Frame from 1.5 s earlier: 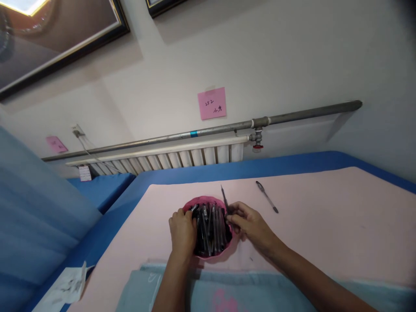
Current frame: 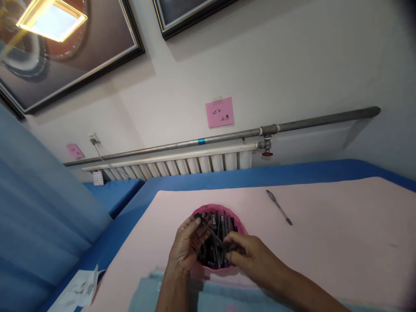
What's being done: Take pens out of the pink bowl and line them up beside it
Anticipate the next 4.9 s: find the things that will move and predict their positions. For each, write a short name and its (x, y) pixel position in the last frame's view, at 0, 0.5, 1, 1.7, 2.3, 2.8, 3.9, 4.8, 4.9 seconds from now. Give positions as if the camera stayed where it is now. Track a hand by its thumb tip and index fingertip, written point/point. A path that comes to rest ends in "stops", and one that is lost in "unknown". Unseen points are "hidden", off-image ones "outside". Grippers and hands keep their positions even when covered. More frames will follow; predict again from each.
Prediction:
clear pen with black grip: (215, 236) (215, 236) (218, 236) (221, 233) (206, 226) (204, 227) (200, 220) (204, 220) (204, 220)
left hand: (203, 218)/(200, 218) (201, 218)/(198, 218) (208, 220)/(208, 220) (217, 223)/(215, 224) (198, 215)/(195, 215) (197, 215)/(194, 215) (196, 215)/(195, 211) (200, 213)/(199, 213) (201, 213)/(199, 214)
right hand: (231, 255)/(226, 254) (232, 255)/(227, 253) (231, 251)/(227, 251) (231, 246)/(226, 244) (243, 236)/(240, 241) (242, 236)/(236, 242) (234, 221)/(228, 222) (227, 232)/(224, 239) (226, 233)/(224, 241)

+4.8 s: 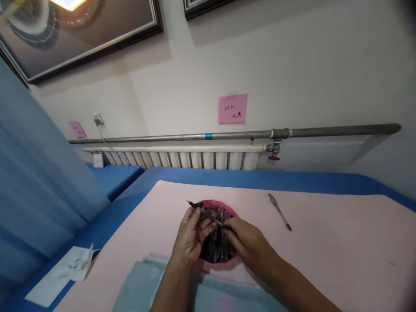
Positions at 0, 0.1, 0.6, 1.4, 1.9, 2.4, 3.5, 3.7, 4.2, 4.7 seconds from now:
clear pen with black grip: (206, 214) (206, 214) (206, 215) (206, 215) (208, 217) (230, 208) (231, 209) (227, 220) (219, 221) (217, 221)
left hand: (203, 207)/(201, 206) (203, 207)/(201, 207) (202, 207)/(200, 208) (204, 207)/(201, 208) (207, 208)/(206, 209) (189, 209)/(191, 210) (194, 215)/(198, 215) (195, 209)/(197, 209) (198, 211)/(198, 214) (198, 212)/(197, 215)
right hand: (228, 229)/(224, 235) (227, 229)/(224, 237) (228, 230)/(222, 227) (228, 230)/(219, 221) (228, 232)/(220, 228) (235, 220)/(232, 221) (237, 220)/(232, 222) (233, 226)/(226, 224) stops

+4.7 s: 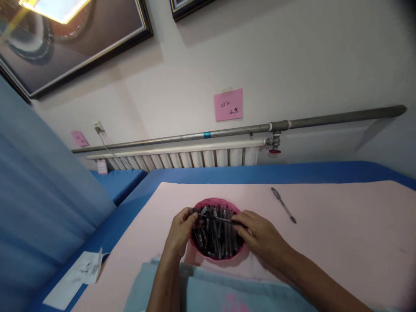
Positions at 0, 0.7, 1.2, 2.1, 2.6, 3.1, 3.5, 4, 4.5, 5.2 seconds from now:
clear pen with black grip: (220, 219) (218, 224) (219, 225) (219, 223) (219, 225) (220, 228) (232, 210) (236, 208) stops
left hand: (200, 212)/(200, 214) (202, 212)/(199, 208) (202, 207)/(200, 214) (205, 209)/(203, 211) (203, 207)/(202, 211) (203, 209)/(202, 211) (196, 210)/(196, 213) (196, 214)/(196, 217) (192, 212)/(193, 215) (190, 216)/(194, 216)
right hand: (238, 223)/(230, 222) (232, 232)/(225, 232) (230, 232)/(224, 233) (230, 232)/(224, 233) (229, 232)/(224, 234) (229, 235)/(228, 237) (238, 217)/(239, 218) (242, 216)/(242, 219) (243, 216)/(241, 218) (244, 215)/(247, 217)

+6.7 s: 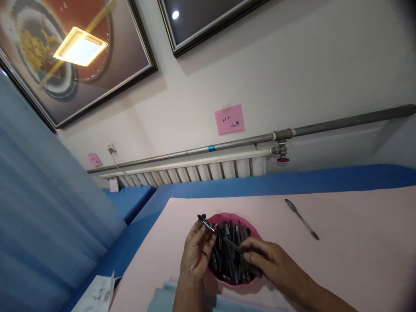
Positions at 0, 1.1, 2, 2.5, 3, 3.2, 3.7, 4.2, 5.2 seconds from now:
clear pen with black grip: (226, 239) (304, 219) (303, 216) (296, 213) (299, 218) stops
left hand: (208, 224)/(204, 220) (214, 229)/(212, 226) (213, 230)/(211, 227) (209, 226)/(209, 226) (213, 229)/(215, 232) (215, 231)/(218, 232) (219, 238)/(221, 239) (222, 238)/(222, 239) (244, 241)/(243, 247)
right hand: (244, 253)/(241, 255) (319, 223)/(316, 228) (309, 225)/(307, 223) (294, 217)/(289, 218) (257, 242)/(251, 245) (251, 249)/(246, 241) (249, 250)/(247, 245) (251, 248)/(250, 251) (262, 221)/(263, 224)

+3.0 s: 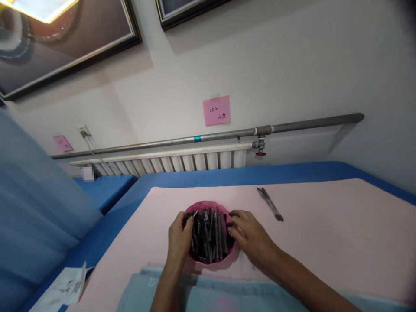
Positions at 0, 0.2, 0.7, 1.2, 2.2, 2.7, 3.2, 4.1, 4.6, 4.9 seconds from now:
clear pen barrel with black grip: hidden hidden hidden hidden (240, 204) (215, 229) (205, 247) stops
thin black pen refill: hidden hidden hidden hidden (213, 223) (186, 215) (180, 215) stops
left hand: (193, 215)/(195, 218) (195, 217)/(197, 218) (198, 223)/(200, 224) (201, 224)/(201, 224) (221, 225)/(219, 230) (186, 211)/(184, 209) (176, 211)/(176, 208) stops
right hand: (232, 225)/(227, 228) (226, 231)/(222, 225) (225, 233)/(223, 228) (226, 231)/(225, 233) (238, 206)/(238, 209) (223, 240)/(220, 242) (221, 259)/(217, 265) stops

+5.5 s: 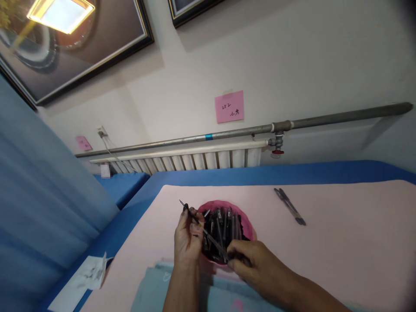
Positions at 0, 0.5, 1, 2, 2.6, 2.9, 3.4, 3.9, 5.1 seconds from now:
clear pen barrel with black grip: (219, 247) (221, 245) (224, 243) (225, 234) (241, 219) (245, 216) stops
thin black pen refill: (192, 216) (192, 211) (194, 211) (208, 210) hidden hidden hidden hidden hidden
left hand: (189, 210)/(188, 208) (191, 209)/(190, 207) (195, 210)/(194, 210) (212, 212)/(209, 212) (200, 209)/(198, 211) (202, 216)/(204, 218) (212, 238)/(213, 235) (209, 236)/(210, 241) (196, 219)/(198, 225)
right hand: (236, 261)/(230, 266) (237, 258)/(232, 264) (239, 256)/(234, 260) (235, 248)/(234, 252) (242, 225)/(244, 228) (245, 223)/(247, 224) stops

